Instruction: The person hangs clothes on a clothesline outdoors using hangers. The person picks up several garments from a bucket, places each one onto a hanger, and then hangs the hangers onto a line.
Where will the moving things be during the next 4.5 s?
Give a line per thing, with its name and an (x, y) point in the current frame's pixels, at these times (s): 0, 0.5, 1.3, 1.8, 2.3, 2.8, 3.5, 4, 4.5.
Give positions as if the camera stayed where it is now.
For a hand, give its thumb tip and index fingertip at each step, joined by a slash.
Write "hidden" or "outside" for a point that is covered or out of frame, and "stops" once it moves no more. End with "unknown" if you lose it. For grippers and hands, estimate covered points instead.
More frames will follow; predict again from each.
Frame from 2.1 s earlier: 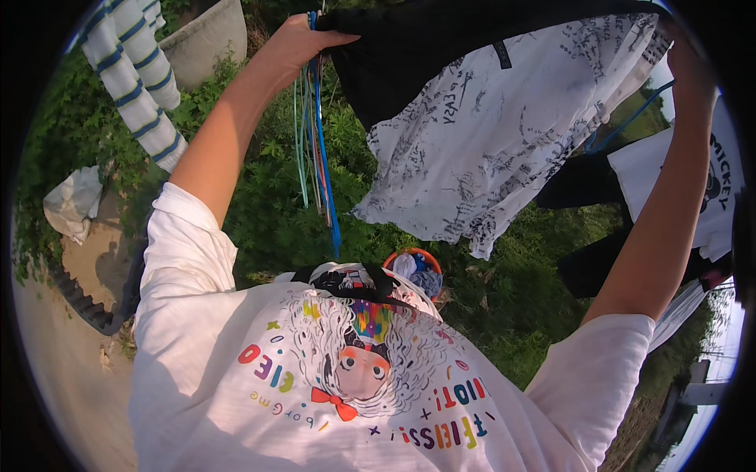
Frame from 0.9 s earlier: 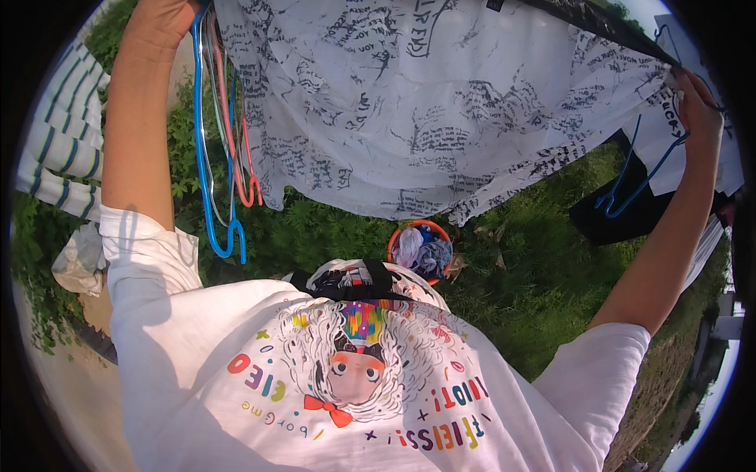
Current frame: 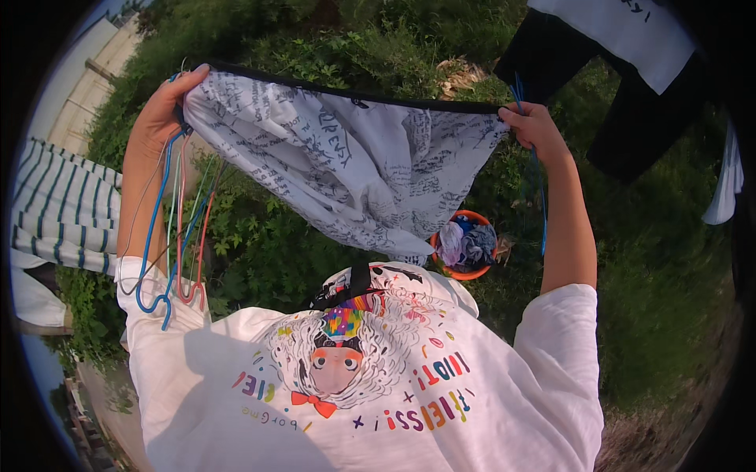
white text-print shirt with black collar: (348, 159) (311, 150) (307, 137) (306, 135) (332, 107) (388, 95) (356, 84) (352, 111) (350, 121)
blue hanger: (537, 165) (487, 176) (507, 191) (431, 175) (362, 37) outside outside (327, 5) (321, 35)
bunch of colored hangers: (180, 224) (140, 215) (167, 212) (159, 233) (164, 244) (191, 246) (204, 150) (226, 122) (220, 131)
left hand: (205, 72)/(212, 77) (185, 10)/(212, 8) outside/(276, 4) (230, 12)/(235, 22) (182, 64)/(175, 82) (160, 60)/(192, 50) outside (225, 0)/outside (229, 22)/(223, 17)
right hand: (502, 110)/(502, 115) (464, 128)/(462, 128) (491, 87)/(494, 141) (370, 89)/(396, 120) outside outside outside outside/(511, 21) outside

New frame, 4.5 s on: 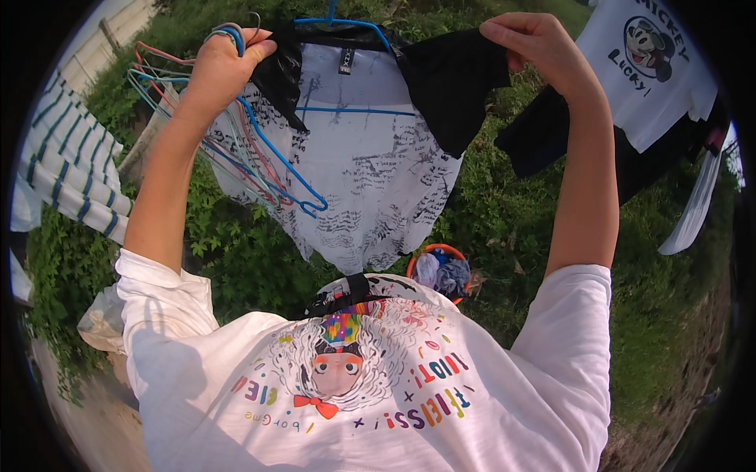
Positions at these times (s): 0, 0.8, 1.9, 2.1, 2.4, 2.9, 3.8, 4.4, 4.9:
white text-print shirt with black collar: (360, 153) (385, 134) (360, 149) (356, 141) (338, 160) (332, 132) (423, 4) outside (150, 28)
blue hanger: (348, 77) (311, 66) (281, 67) (293, 68) hidden hidden hidden hidden hidden
bunch of colored hangers: (242, 142) (273, 141) (248, 137) (254, 132) (258, 129) (250, 116) (260, 92) (275, 252) (272, 283)
left hand: (272, 43)/(264, 36) (251, 43)/(247, 39) (206, 38)/(208, 29) (218, 20)/(234, 19) (224, 7)/(233, 13) (240, 18)/(237, 11) (164, 12)/outside (236, 166)/(249, 159) (233, 202)/(242, 196)
right hand: (486, 31)/(485, 31) (498, 20)/(492, 16) (508, 39)/(491, 34) (497, 29)/(513, 27) (405, 34)/(423, 34) (320, 35)/(323, 31) unknown

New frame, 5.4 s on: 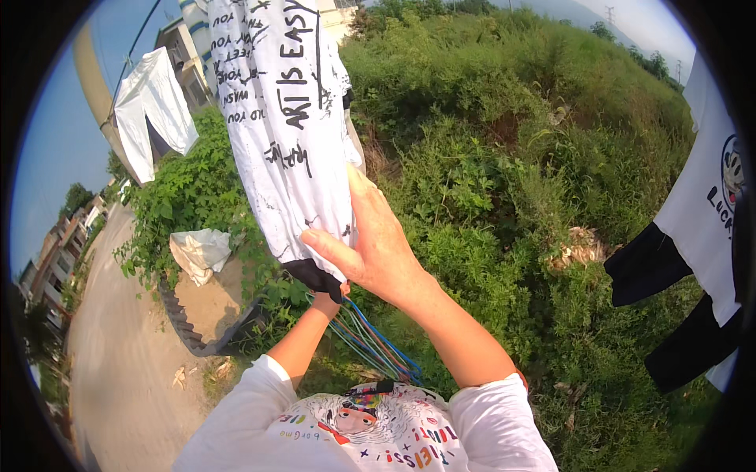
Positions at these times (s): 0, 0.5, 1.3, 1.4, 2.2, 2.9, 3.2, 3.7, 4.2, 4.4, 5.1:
white text-print shirt with black collar: (289, 118) (252, 121) (273, 136) (271, 137) (238, 210) stops
bunch of colored hangers: (372, 342) (380, 368) (366, 359) (362, 360) (355, 353) (425, 382) (435, 384) (442, 377) (446, 375) (453, 375) (459, 379)
thin silver wire hanger: hidden hidden hidden hidden hidden (452, 363) (451, 367) (450, 374) (462, 403) (475, 396) (472, 375)
left hand: (349, 260)/(350, 257) (355, 298)/(353, 296) (324, 289)/(330, 298) (318, 291)/(324, 301) (332, 321)/(338, 308) (425, 354)/(439, 340) (440, 373)/(450, 369) (450, 387)/(457, 388) (454, 391)/(463, 388) (459, 393)/(468, 389) (465, 391)/(468, 392)
right hand: (313, 238)/(349, 158) (339, 290)/(337, 277) (370, 277)/(364, 275) (372, 273)/(367, 272) (390, 295)/(389, 292) (435, 381)/(436, 378) (438, 384)/(444, 375) (436, 394)/(439, 389) (448, 397)/(450, 397) (459, 396)/(461, 394) (457, 389)/(459, 386)

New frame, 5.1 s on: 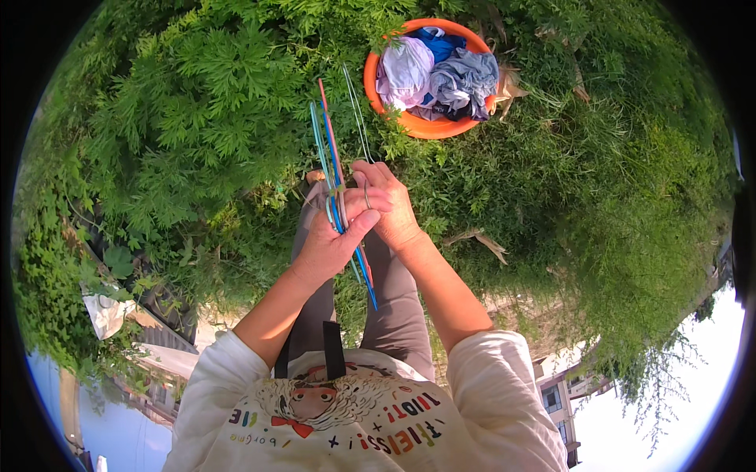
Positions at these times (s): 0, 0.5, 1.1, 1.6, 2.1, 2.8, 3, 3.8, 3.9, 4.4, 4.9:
bunch of colored hangers: (339, 195) (326, 174) (340, 166) (334, 175) (309, 237) outside hidden hidden hidden outside outside
thin silver wire hanger: (363, 136) (343, 151) (356, 142) (362, 141) (355, 164) hidden hidden hidden hidden hidden hidden
grey T-shirt: (463, 79) (467, 77) (431, 111) (453, 113) (532, 155) outside outside hidden hidden hidden hidden
left hand: (375, 217)/(385, 211) (342, 214)/(349, 216) (360, 213)/(365, 216) (359, 216)/(367, 216) (354, 274)/(370, 266) unknown
right hand: (358, 183)/(355, 169) (460, 86)/(482, 69) (411, 130)/(425, 123) (480, 126)/(484, 126) (583, 178)/(586, 143) outside unknown

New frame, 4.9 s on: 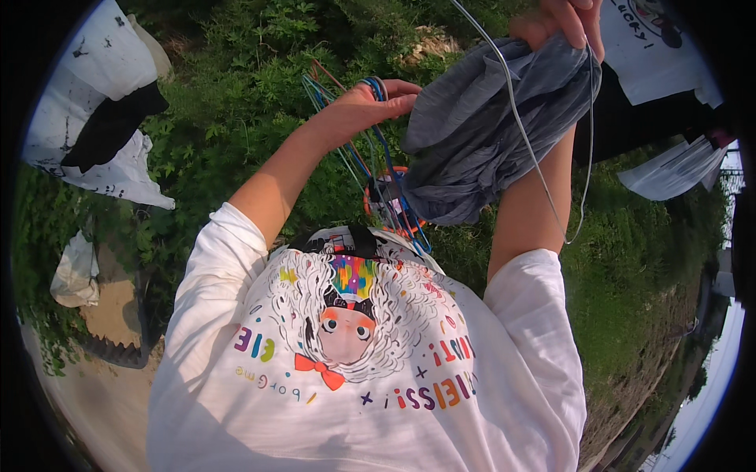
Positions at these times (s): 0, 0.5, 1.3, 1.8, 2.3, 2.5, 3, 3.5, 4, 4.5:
bunch of colored hangers: (366, 159) (363, 175) (348, 141) (386, 157) (413, 206) (412, 198) (405, 186) (373, 170) (380, 152) (368, 166)
thin silver wire hanger: (537, 118) (585, 143) (518, 101) (507, 76) (492, 46) (494, 48) (528, 93) (530, 87) (510, 117) (450, 51)
grey T-shirt: (496, 124) (530, 119) (443, 97) (457, 75) (417, 87) (411, 83) (392, 85) (421, 91) (398, 66) (382, 59)
left hand: (420, 98)/(425, 94) (435, 155)/(436, 127) (339, 31)/(345, 30) (440, 108)/(434, 88) (369, 51)/(403, 50) (368, 44)/(403, 46) (370, 96)/(389, 79) (347, 68)/(350, 48) (312, 5)/outside (357, 1)/(385, 1)
right hand: (604, 12)/(591, 13) (670, 42)/(663, 48) (570, 75)/(557, 77) outside (560, 56)/(538, 58) (564, 75)/(547, 71) (523, 64)/(510, 83) (536, 83)/(526, 75) (510, 106)/(497, 110) (428, 52)/(425, 45)

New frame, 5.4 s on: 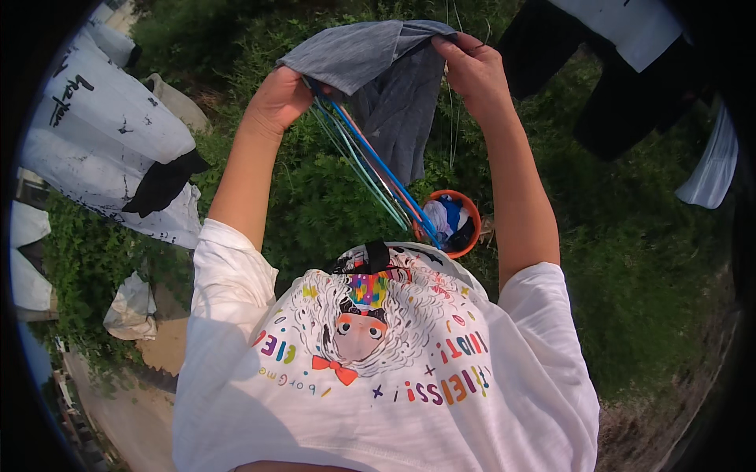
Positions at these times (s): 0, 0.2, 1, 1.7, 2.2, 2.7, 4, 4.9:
bunch of colored hangers: (372, 165) (341, 157) (342, 146) (388, 173) (363, 149) (402, 152) (331, 149) (334, 131)
thin silver wire hanger: (454, 83) (502, 54) (550, 101) (469, 78) (509, 67) (550, 66) (536, 52) hidden
grey T-shirt: (384, 83) (404, 92) (412, 104) (416, 123) (447, 94) (462, 80) (434, 132) (429, 115)
left hand: (312, 54)/(327, 50) (301, 66)/(306, 65) (293, 48)/(305, 31) (394, 72)/(408, 59) (422, 83)/(412, 87) (437, 85)/(436, 80) (355, 54)/(357, 52) (338, 42)/(336, 50)
right hand: (438, 41)/(435, 39) (489, 30)/(489, 37) (543, 58)/(540, 67) (438, 44)/(437, 42) outside/(448, 5) outside (532, 67)/(527, 51) (535, 62)/(531, 47)

